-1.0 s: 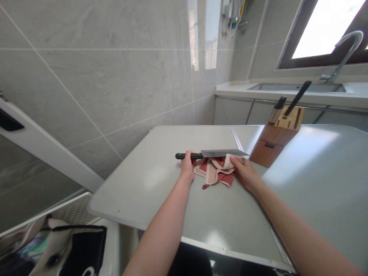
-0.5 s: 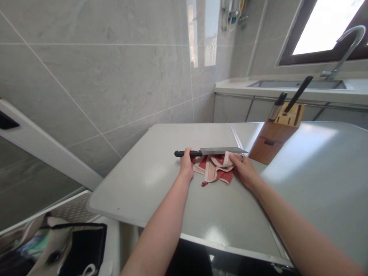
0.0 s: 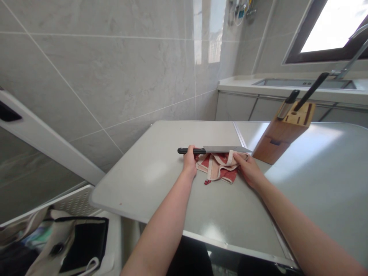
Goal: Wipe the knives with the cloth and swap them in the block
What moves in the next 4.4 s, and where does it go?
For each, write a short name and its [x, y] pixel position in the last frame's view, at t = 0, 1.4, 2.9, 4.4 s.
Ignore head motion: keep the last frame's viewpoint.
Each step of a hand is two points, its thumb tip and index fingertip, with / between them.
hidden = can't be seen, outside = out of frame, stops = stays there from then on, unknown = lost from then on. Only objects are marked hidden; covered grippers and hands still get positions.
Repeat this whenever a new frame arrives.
cleaver with black handle: [216, 150] [217, 149] [229, 146] [240, 147]
red and beige cloth: hidden [217, 166] [224, 167] [233, 167]
left hand: [194, 146]/[196, 150] [194, 146]/[197, 150] [205, 148]/[204, 149] [205, 164]/[213, 158]

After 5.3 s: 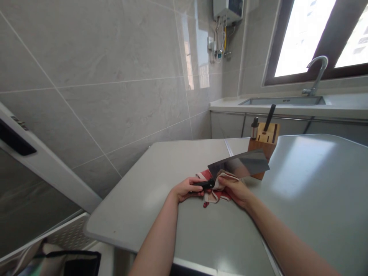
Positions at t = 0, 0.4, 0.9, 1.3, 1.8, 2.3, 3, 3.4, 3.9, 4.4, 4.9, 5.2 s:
red and beige cloth: [218, 189] [218, 188] [219, 186] [222, 185] [224, 186] [225, 186] [219, 188] stops
right hand: [219, 179]/[217, 176] [222, 174]/[220, 172] [226, 169]/[225, 167] [231, 166]/[229, 163] [237, 163]/[232, 161] [241, 161]/[231, 159] [223, 170]/[218, 168] [222, 170]/[218, 169] [221, 171]/[217, 170] [220, 173]/[218, 173] stops

